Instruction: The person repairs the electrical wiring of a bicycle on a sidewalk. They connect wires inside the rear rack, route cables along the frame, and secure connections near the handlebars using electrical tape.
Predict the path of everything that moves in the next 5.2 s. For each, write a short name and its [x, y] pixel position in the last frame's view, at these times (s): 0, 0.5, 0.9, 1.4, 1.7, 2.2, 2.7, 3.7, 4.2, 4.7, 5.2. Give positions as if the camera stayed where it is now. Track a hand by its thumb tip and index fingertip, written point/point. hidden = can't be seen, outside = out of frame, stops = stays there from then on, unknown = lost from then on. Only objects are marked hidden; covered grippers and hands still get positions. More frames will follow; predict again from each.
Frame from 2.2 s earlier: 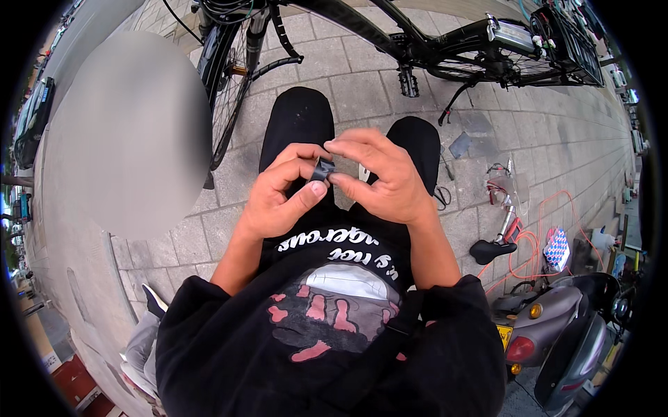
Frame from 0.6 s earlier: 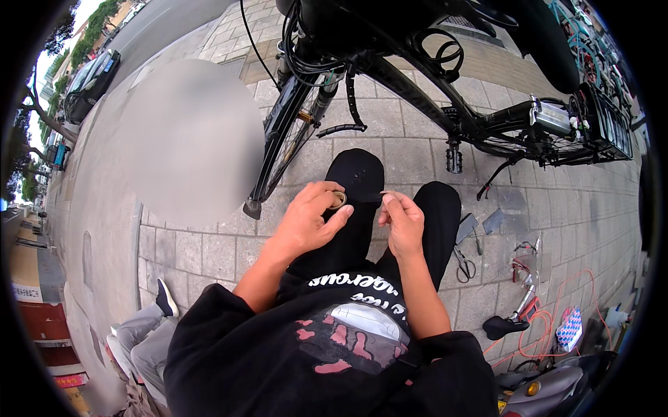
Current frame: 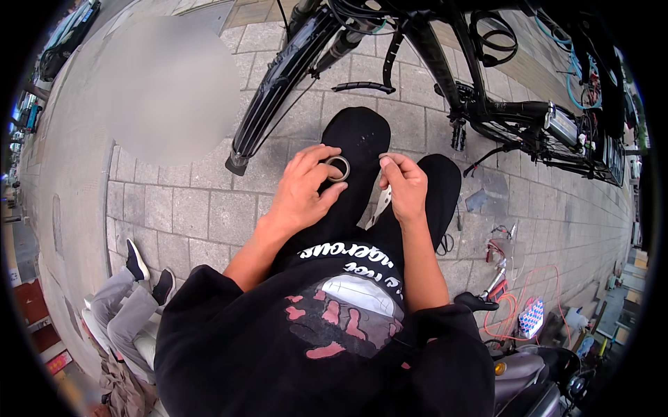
strip of black electrical tape: [374, 160] hidden hidden hidden hidden [322, 132] [379, 89] [392, 42] [389, 39] [386, 36] hidden
black wrapped wiring cable: [387, 75] [387, 75] [387, 75] [387, 75] [387, 75] [387, 75] [387, 75] [388, 46] [382, 51] stops
left hand: [341, 186]/[336, 175] [334, 187]/[328, 173] [254, 92]/[259, 89] [274, 59]/[276, 67] [267, 54]/[269, 59] [305, 120]/[304, 120] [351, 71]/[347, 59] [377, 39]/[384, 29] [375, 42]/[382, 33] [372, 41]/[380, 33] [371, 37]/[387, 26]
right hand: [387, 161]/[381, 158] [391, 147]/[390, 141] [408, 138]/[403, 135] [402, 146]/[395, 144] [395, 144]/[389, 142] [321, 139]/[313, 101] [383, 96]/[374, 98] [403, 50]/[392, 54] [401, 36]/[394, 49] [395, 34]/[388, 45] [390, 34]/[383, 42]

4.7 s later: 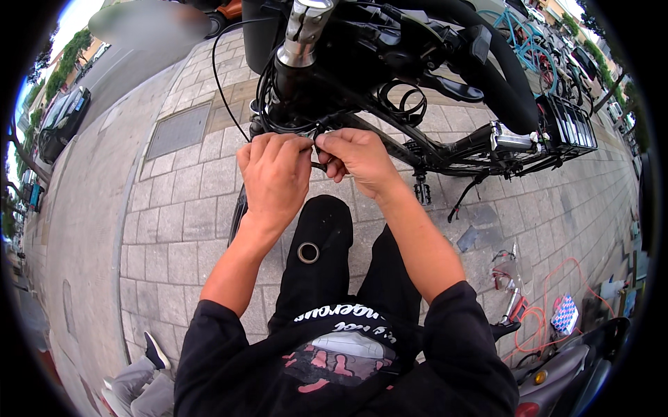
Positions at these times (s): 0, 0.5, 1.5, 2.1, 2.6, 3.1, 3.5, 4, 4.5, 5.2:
left hand: [304, 151]/[307, 144] [302, 150]/[310, 137] [314, 137]/[308, 139] [305, 150]/[302, 140] [303, 152]/[304, 147] [305, 151]/[306, 141] [305, 151]/[305, 140] [297, 157]/[315, 137] [294, 155]/[304, 148] [297, 149]/[306, 137]
right hand: [322, 138]/[320, 148] [318, 139]/[316, 146] [311, 147]/[302, 152] [328, 149]/[324, 152] [318, 139]/[322, 150] [327, 134]/[331, 151] [324, 135]/[328, 146] [333, 125]/[325, 141] [326, 140]/[326, 146] [322, 141]/[319, 144]

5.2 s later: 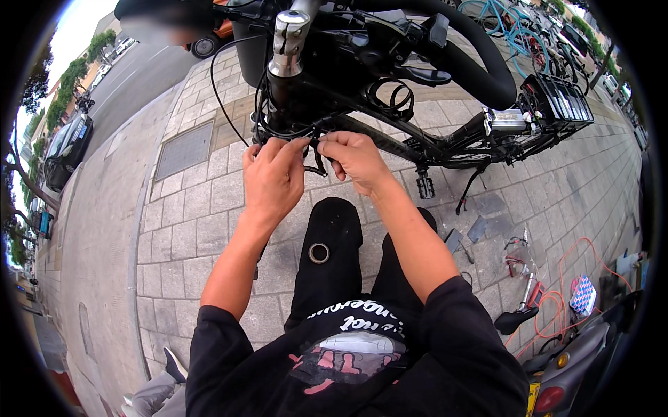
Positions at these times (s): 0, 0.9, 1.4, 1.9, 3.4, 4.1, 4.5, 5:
left hand: [296, 154]/[304, 141] [311, 142]/[307, 140] [309, 140]/[303, 140] [302, 155]/[301, 146] [316, 150]/[312, 144] [307, 152]/[305, 143] [317, 146]/[308, 147] [312, 147]/[306, 148]
right hand: [319, 144]/[317, 148] [321, 143]/[318, 142] [316, 144]/[311, 151] [329, 139]/[325, 149] [325, 138]/[322, 147] [327, 149]/[319, 158] [321, 152]/[319, 167] [312, 155]/[312, 171]

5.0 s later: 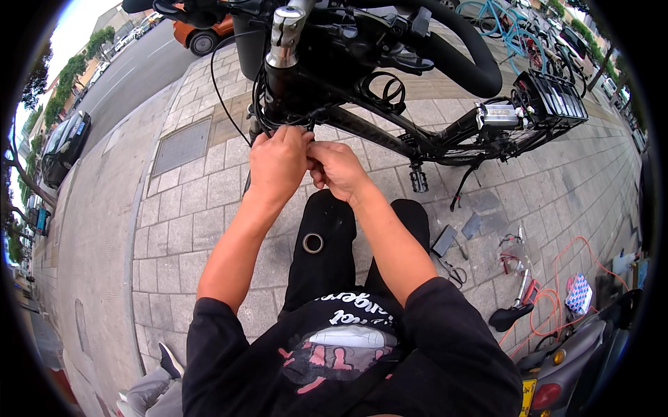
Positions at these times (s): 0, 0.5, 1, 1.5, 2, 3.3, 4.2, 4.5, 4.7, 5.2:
left hand: [308, 137]/[301, 138] [306, 145]/[300, 136] [299, 139]/[295, 132] [298, 131]/[300, 125] [304, 135]/[303, 132] [305, 137]/[300, 138] [293, 148]/[292, 138] [301, 142]/[297, 135] stops
right hand: [307, 145]/[306, 161] [318, 145]/[312, 154] [311, 131]/[308, 138] [319, 131]/[312, 139] [323, 139]/[316, 142] [316, 147]/[306, 150] [303, 138]/[301, 142] [311, 137]/[307, 138] stops

